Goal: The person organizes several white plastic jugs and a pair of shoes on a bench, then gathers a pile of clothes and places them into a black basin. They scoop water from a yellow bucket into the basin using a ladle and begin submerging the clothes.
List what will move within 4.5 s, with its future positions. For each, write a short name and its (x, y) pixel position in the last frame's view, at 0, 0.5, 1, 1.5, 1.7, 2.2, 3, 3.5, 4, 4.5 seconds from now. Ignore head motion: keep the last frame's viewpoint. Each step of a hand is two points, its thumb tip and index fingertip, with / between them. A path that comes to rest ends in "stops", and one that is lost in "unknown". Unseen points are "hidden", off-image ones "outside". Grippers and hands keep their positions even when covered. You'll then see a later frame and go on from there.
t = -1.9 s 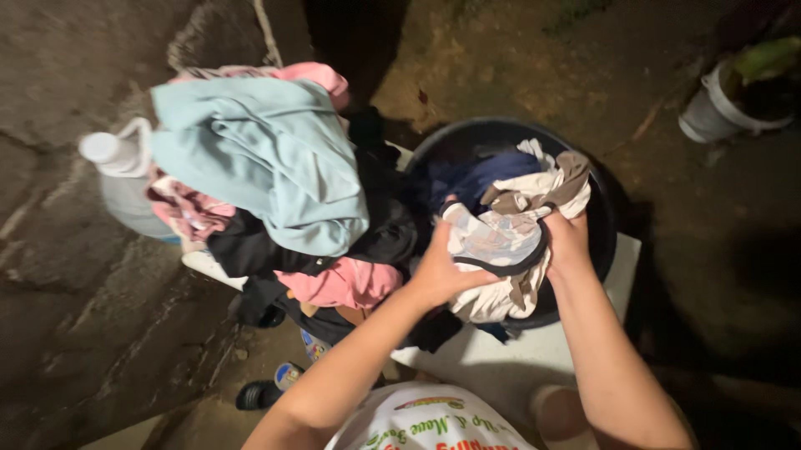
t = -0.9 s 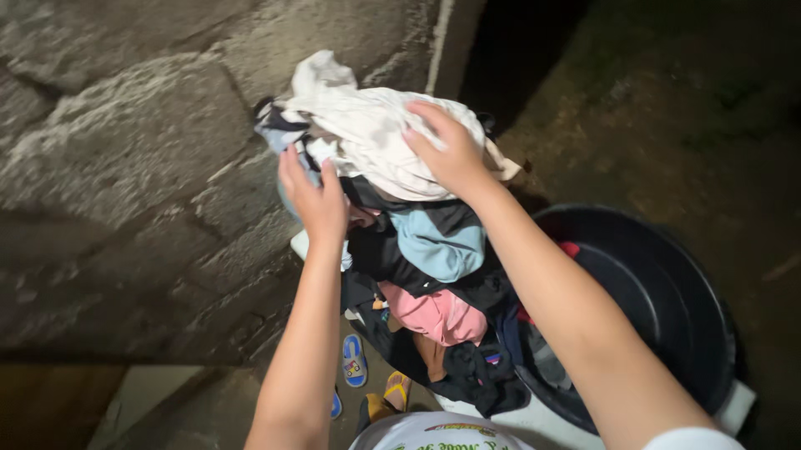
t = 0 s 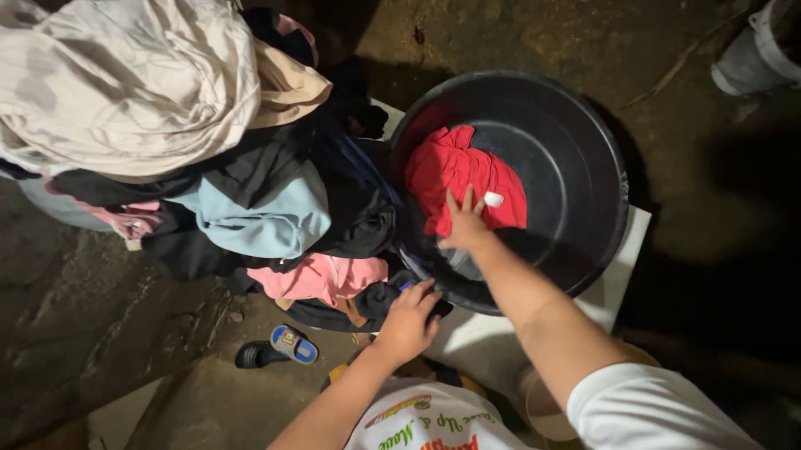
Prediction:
bundle of red and gray clothes: (463, 194) (468, 227) (391, 177) (9, 39) (42, 59) (97, 62) (85, 64) (85, 64) (85, 64) hidden
black plastic basin: (511, 190) (511, 190) (511, 190) (511, 190) (511, 190) (511, 190) (506, 209) (550, 198) (610, 206) (596, 235)
left hand: (434, 320)/(438, 292) (436, 313)/(414, 265) (294, 320)/(190, 139) outside outside (16, 41)/outside (436, 302)/(439, 282) (432, 301)/(423, 266) (464, 274)/(442, 255) (484, 263)/(478, 256)
right hand: (443, 247)/(450, 191) (490, 252)/(489, 229) (422, 133)/(390, 10) (6, 47)/outside (173, 164)/(158, 127) (316, 231)/(308, 201) (546, 283)/(576, 309) (616, 288)/(616, 302) (698, 319)/(697, 341) (688, 355)/(686, 350)

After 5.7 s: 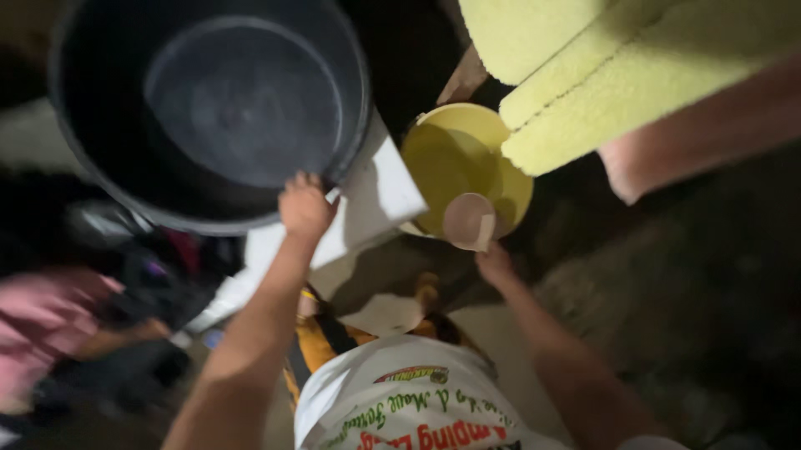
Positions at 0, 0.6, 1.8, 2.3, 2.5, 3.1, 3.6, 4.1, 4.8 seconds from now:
pale pink plastic ladle: (469, 221) (463, 213) (426, 104) (346, 75) (385, 75) (464, 216) (449, 196) (442, 100) (336, 13)
left hand: (343, 193)/(315, 179) (366, 197)/(333, 210) (354, 208)/(333, 205) (353, 211)/(335, 208) (353, 212)/(336, 209) (354, 209)/(335, 207) (353, 208)/(335, 205) (350, 207)/(332, 205) (349, 209)/(333, 211)
right hand: (480, 248)/(480, 242) (463, 218)/(470, 222) (458, 157)/(455, 144) (382, 143)/(379, 125) (411, 146)/(412, 122) (463, 220)/(468, 223) (459, 210)/(459, 219) (476, 149)/(470, 155) (382, 90)/(381, 70)

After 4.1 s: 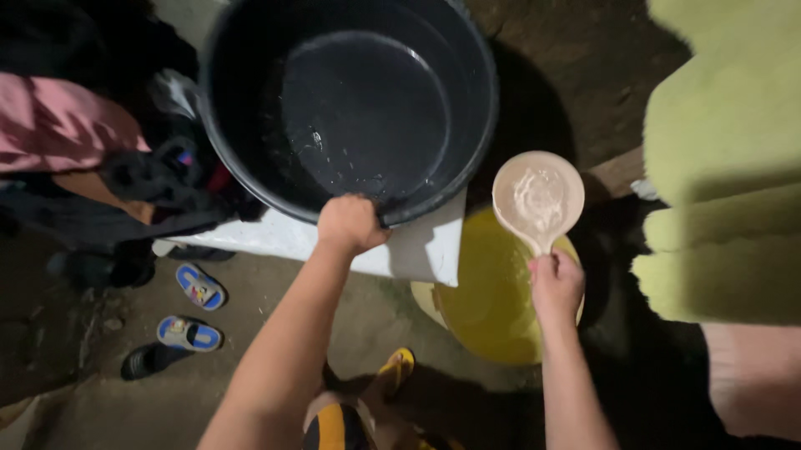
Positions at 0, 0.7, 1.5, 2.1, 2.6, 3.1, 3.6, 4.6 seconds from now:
pale pink plastic ladle: (538, 195) (495, 58) (465, 311) (490, 279) (525, 147) (491, 76) (485, 298) (517, 238)
right hand: (545, 260)/(535, 261) (492, 145)/(504, 127) (467, 312)/(470, 318) (496, 315)/(493, 322) (528, 207)/(527, 197) (489, 163)/(500, 142) (487, 314)/(492, 316) (524, 285)/(519, 291)

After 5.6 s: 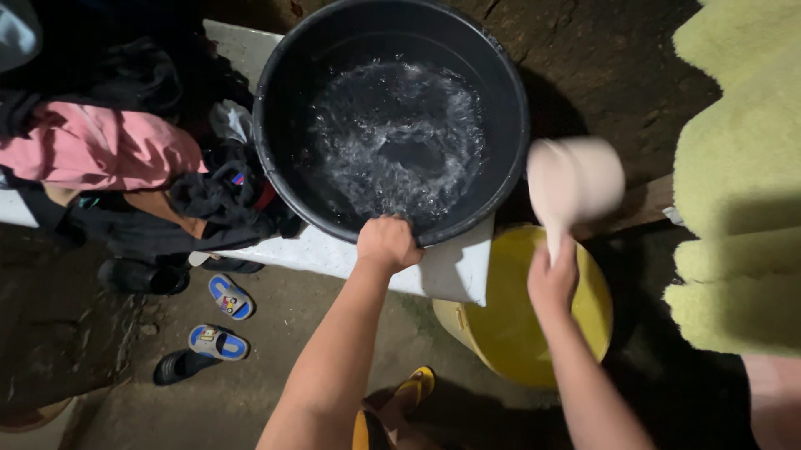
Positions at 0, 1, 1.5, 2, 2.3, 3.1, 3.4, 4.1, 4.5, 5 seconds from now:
pale pink plastic ladle: (574, 181) (494, 306) (554, 240) (539, 114) (550, 112) (483, 329) (500, 303) (550, 178) (500, 118) (498, 242)
right hand: (544, 246)/(559, 231) (489, 318)/(489, 328) (567, 299)/(558, 303) (527, 179)/(533, 163) (532, 187)/(549, 169) (486, 322)/(488, 332) (495, 317)/(493, 327) (554, 242)/(555, 226) (492, 195)/(500, 176) (471, 306)/(480, 296)

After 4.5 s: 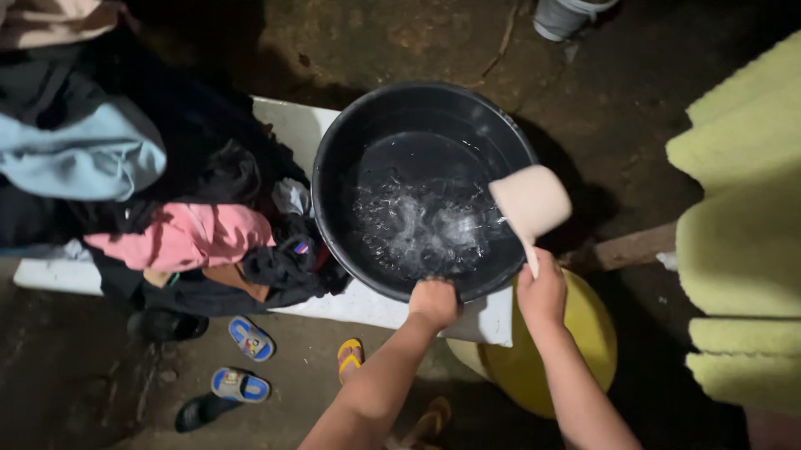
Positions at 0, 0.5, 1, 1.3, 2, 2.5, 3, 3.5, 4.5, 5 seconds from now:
pale pink plastic ladle: (531, 201) (533, 304) (526, 384) (539, 382) (530, 370) (517, 359) (520, 334) (594, 275) outside outside
left hand: (457, 302)/(447, 292) (454, 315)/(445, 292) (431, 322)/(434, 291) (440, 312)/(439, 286) (442, 304)/(433, 292) (440, 304)/(429, 294) (442, 304)/(430, 293) (442, 305)/(431, 291) (444, 311)/(442, 295) outside
right hand: (527, 265)/(534, 249) (516, 362)/(521, 352) (506, 438)/(511, 431) (517, 440)/(519, 437) (530, 396)/(537, 398) (506, 359)/(514, 369) (525, 362)/(522, 371) (596, 335)/(591, 331) outside outside

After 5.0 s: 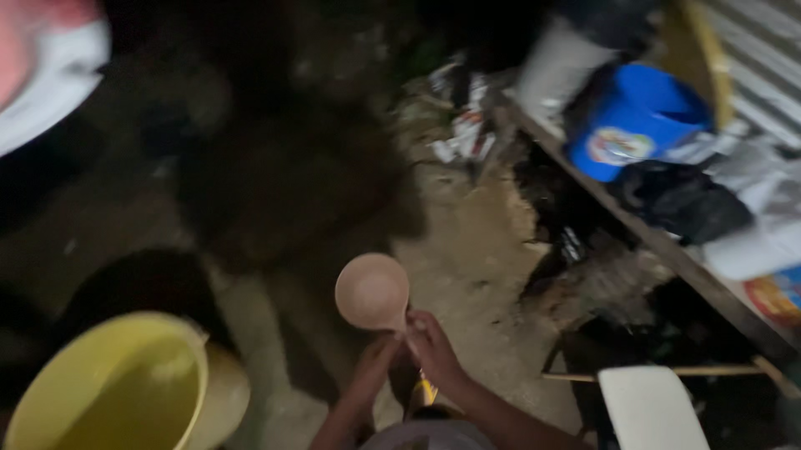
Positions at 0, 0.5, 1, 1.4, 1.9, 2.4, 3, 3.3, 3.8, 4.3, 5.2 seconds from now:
pale pink plastic ladle: (372, 291) (435, 249) (484, 186) (539, 126) (535, 127) (473, 146) (329, 399) outside outside outside outside
round yellow bucket lid: (703, 56) (703, 56) (703, 56) (703, 56) (706, 54) outside (329, 279) (197, 346) (157, 378) (102, 413) (94, 413)
left hand: (395, 336)/(403, 335) (445, 287)/(452, 292) (484, 211)/(486, 223) (535, 154)/(534, 167) (543, 148)/(538, 170) (492, 174)/(501, 182) (379, 398)/(385, 387) (354, 443)/(361, 425) outside/(292, 437) (261, 435)/(269, 419) (272, 424)/(280, 408)
right hand: (412, 326)/(408, 316) (511, 306)/(506, 295) (614, 215)/(603, 214) (716, 111)/(684, 119) (712, 89)/(712, 81) (672, 87)/(678, 69) (372, 244)/(359, 230) (255, 302)/(233, 310) (219, 330)/(200, 352) (184, 372)/(158, 384) (222, 370)/(195, 388)

